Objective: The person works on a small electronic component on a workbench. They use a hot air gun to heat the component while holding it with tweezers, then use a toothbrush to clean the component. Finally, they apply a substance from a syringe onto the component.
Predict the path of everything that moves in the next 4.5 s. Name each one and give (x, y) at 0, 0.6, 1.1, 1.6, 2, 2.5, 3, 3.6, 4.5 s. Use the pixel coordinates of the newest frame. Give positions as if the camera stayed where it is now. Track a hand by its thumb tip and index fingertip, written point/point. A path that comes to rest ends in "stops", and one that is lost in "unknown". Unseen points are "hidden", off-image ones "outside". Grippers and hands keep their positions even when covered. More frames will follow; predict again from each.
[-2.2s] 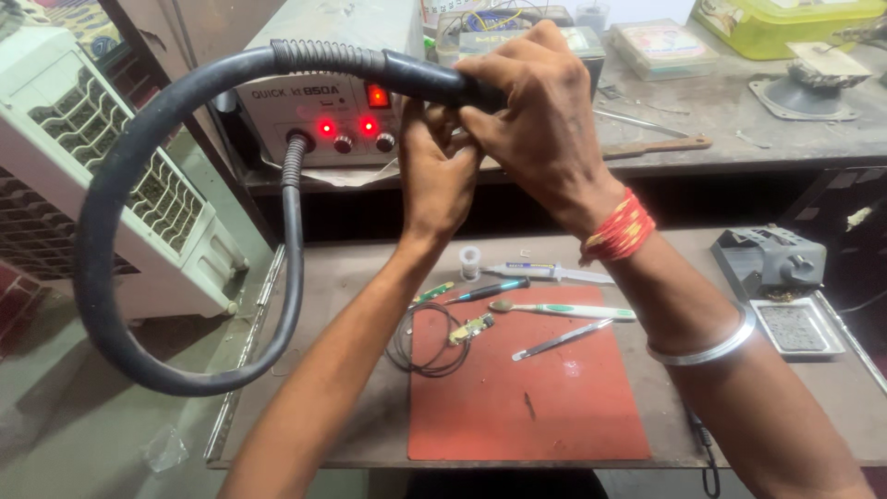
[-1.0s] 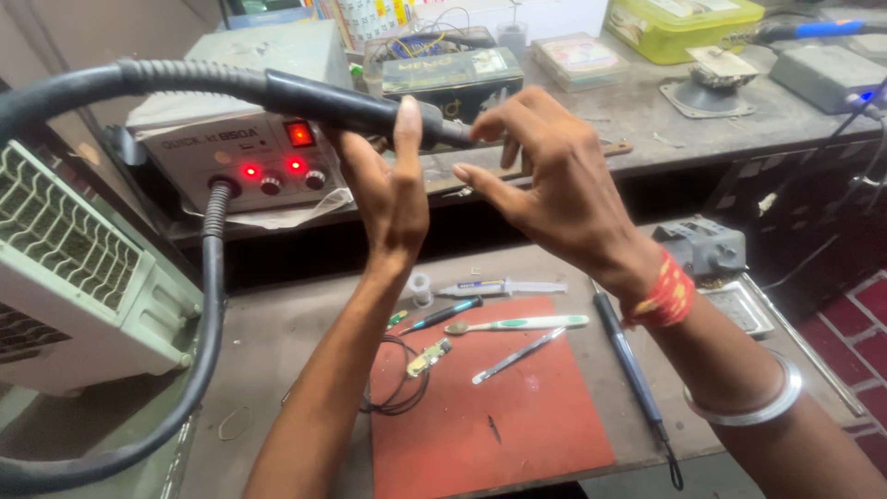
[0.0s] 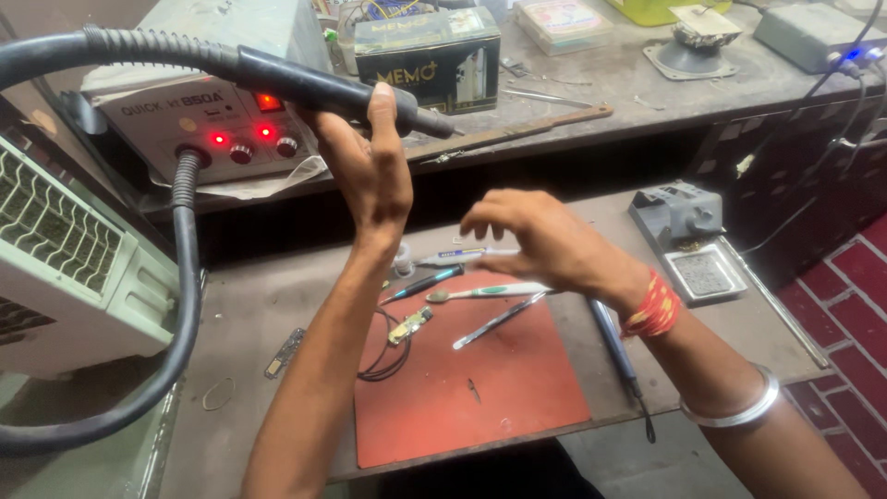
black hot air gun: (349, 98) (338, 100) (341, 96) (331, 83) (331, 80) (321, 72) (321, 70) (329, 75) (333, 77)
flat silver tweezers: (499, 320) (499, 326) (499, 327) (506, 214) (542, 153) (579, 96) (547, 116) (516, 135) (504, 110)
left hand: (380, 91)/(345, 78) (371, 92)/(335, 79) (375, 84)/(340, 71) (366, 74)/(340, 73) (367, 72)/(333, 64) (357, 61)/(337, 72) (352, 62)/(335, 72) (358, 70)/(337, 77) (367, 73)/(343, 77)
right hand: (473, 268)/(468, 234) (513, 349)/(501, 326) (510, 333)/(510, 324) (513, 247)/(508, 232) (544, 162)/(538, 143) (584, 103)/(575, 90) (540, 111)/(534, 113) (508, 146)/(508, 130) (500, 120)/(516, 93)

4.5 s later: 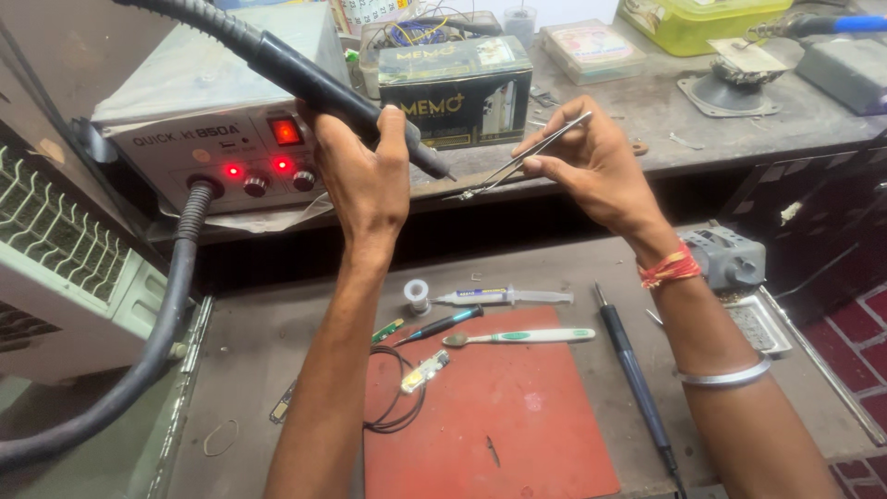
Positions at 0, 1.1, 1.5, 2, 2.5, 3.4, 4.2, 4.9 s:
black hot air gun: (355, 112) (370, 121) stops
flat silver tweezers: (536, 148) (520, 153) (520, 154) (520, 154) (522, 154) (546, 179) (557, 179) (531, 211)
left hand: (391, 109)/(365, 111) (405, 117)/(387, 123) (406, 119)/(386, 124) (403, 119)/(373, 113) (404, 118)/(374, 111) (409, 116)/(360, 94) stops
right hand: (531, 158)/(550, 131) (521, 162)/(535, 136) (520, 163)/(535, 139) (522, 163)/(536, 138) (522, 161)/(540, 136) (551, 173)/(542, 170) (575, 159)/(540, 177) (519, 198)/(523, 203)

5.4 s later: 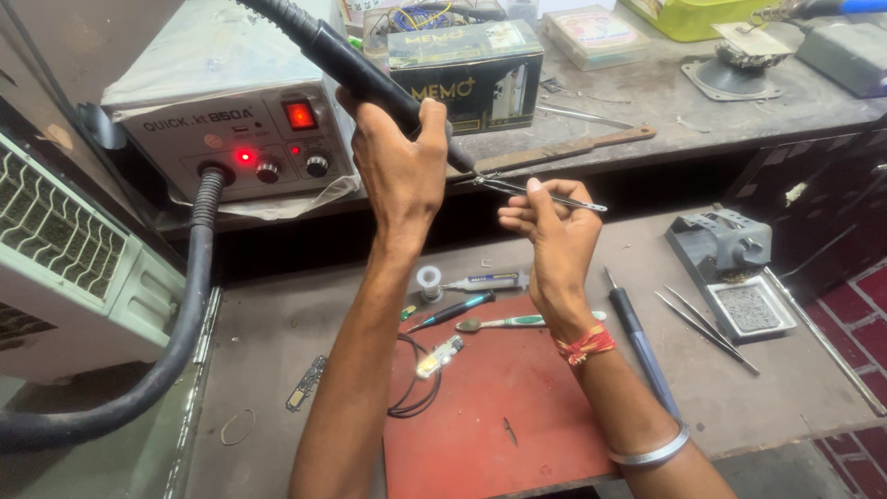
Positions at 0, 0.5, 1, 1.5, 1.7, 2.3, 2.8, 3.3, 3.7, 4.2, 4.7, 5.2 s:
black hot air gun: (395, 105) (401, 104) (410, 94) (413, 95) (415, 90) (417, 86) (416, 89) (424, 91) stops
left hand: (429, 100)/(381, 83) (433, 103)/(387, 87) (443, 95)/(393, 80) (446, 96)/(391, 76) (444, 94)/(398, 80) (451, 94)/(404, 76) (449, 97)/(404, 80) (454, 98)/(409, 78) stops

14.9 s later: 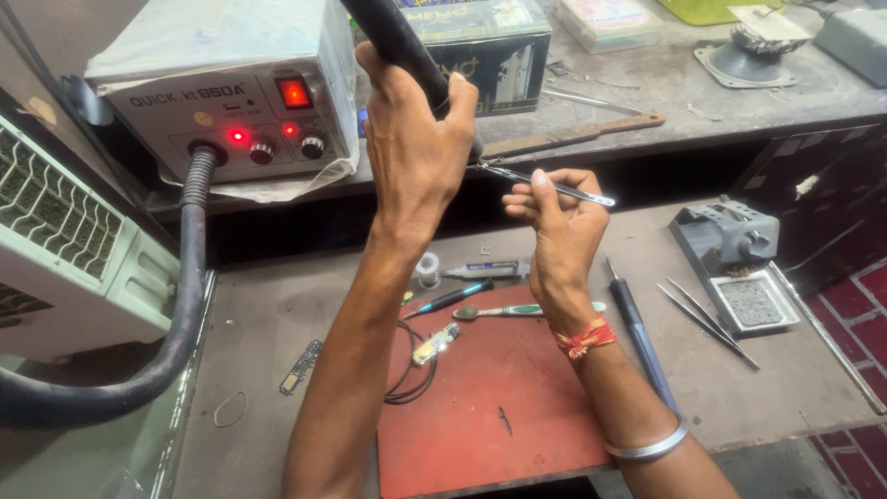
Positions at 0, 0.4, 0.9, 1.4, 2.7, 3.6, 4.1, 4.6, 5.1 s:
black hot air gun: (421, 69) (423, 69) (424, 69) (416, 64) (295, 165) (274, 250) (269, 252) (266, 244) (261, 244)
flat silver tweezers: (550, 184) (552, 185) (553, 185) (566, 184) (571, 191) (568, 269) (557, 282) (561, 260) (542, 238)
tiny metal component: (482, 165) (482, 165) (482, 165) (500, 159) (492, 184) (513, 325) (520, 352) stops
left hand: (456, 77)/(407, 53) (456, 78)/(405, 52) (458, 78)/(408, 53) (454, 70)/(396, 46) (319, 154)/(316, 155) (290, 244)/(268, 224) (282, 246)/(263, 224) (278, 242)/(260, 217) (271, 241)/(254, 218)
right hand: (538, 173)/(544, 175) (541, 172)/(546, 176) (540, 173)/(546, 176) (556, 169)/(561, 175) (565, 176)/(571, 183) (557, 264)/(558, 271) (543, 278)/(550, 289) (544, 255)/(542, 264) (523, 233)/(515, 236)

